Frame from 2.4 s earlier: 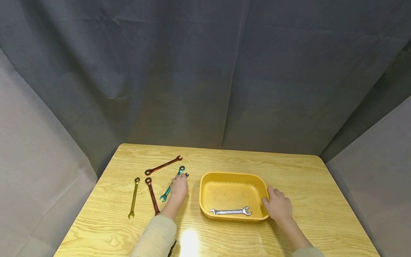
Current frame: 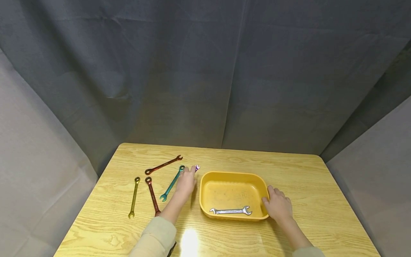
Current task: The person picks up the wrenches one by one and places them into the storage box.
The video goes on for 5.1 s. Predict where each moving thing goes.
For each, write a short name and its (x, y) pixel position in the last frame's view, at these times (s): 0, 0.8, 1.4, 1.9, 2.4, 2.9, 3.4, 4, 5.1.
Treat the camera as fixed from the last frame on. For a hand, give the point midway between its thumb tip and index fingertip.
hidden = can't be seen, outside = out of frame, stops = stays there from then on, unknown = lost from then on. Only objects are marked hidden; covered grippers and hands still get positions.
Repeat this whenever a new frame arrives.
purple wrench: (187, 181) (195, 178) (201, 179) (207, 181) (212, 183) (216, 185) (221, 188) (223, 194) (223, 201)
left hand: (202, 173) (209, 171) (217, 173) (222, 176) (228, 180) (233, 183) (236, 186) (238, 191) (239, 199)

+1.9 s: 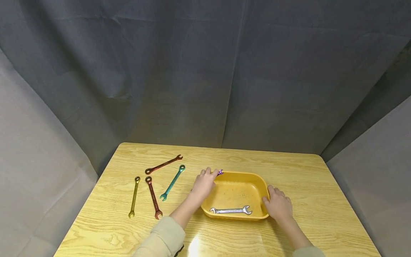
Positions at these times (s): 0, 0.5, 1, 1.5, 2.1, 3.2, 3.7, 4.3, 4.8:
purple wrench: (207, 181) (212, 183) (216, 185) (221, 188) (223, 193) (223, 201) (223, 203) stops
left hand: (222, 176) (228, 179) (233, 183) (236, 186) (238, 191) (239, 199) (238, 202) (236, 203) (236, 206)

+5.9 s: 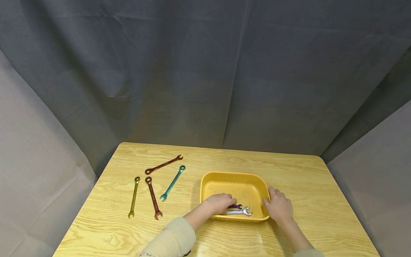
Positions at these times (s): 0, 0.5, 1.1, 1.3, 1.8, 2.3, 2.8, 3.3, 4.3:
left hand: (236, 206) (236, 206) (240, 197) (239, 194) (233, 186) (226, 180) (218, 176) (211, 173) (196, 173)

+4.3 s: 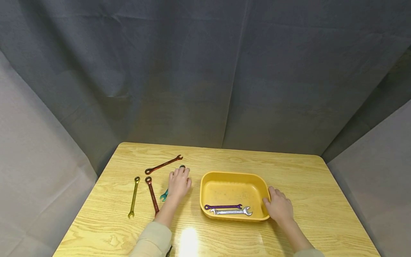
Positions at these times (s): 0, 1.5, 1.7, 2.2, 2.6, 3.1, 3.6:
left hand: (196, 173) (185, 175) stops

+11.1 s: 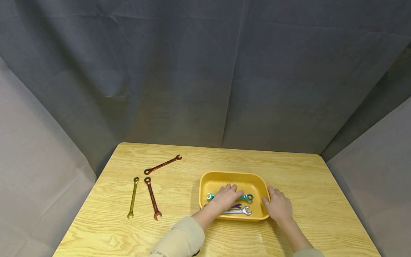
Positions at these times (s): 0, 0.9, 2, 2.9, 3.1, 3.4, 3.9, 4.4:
left hand: (245, 196) (244, 199) (243, 201) (244, 200) (243, 198) (242, 194) (236, 188) (226, 183)

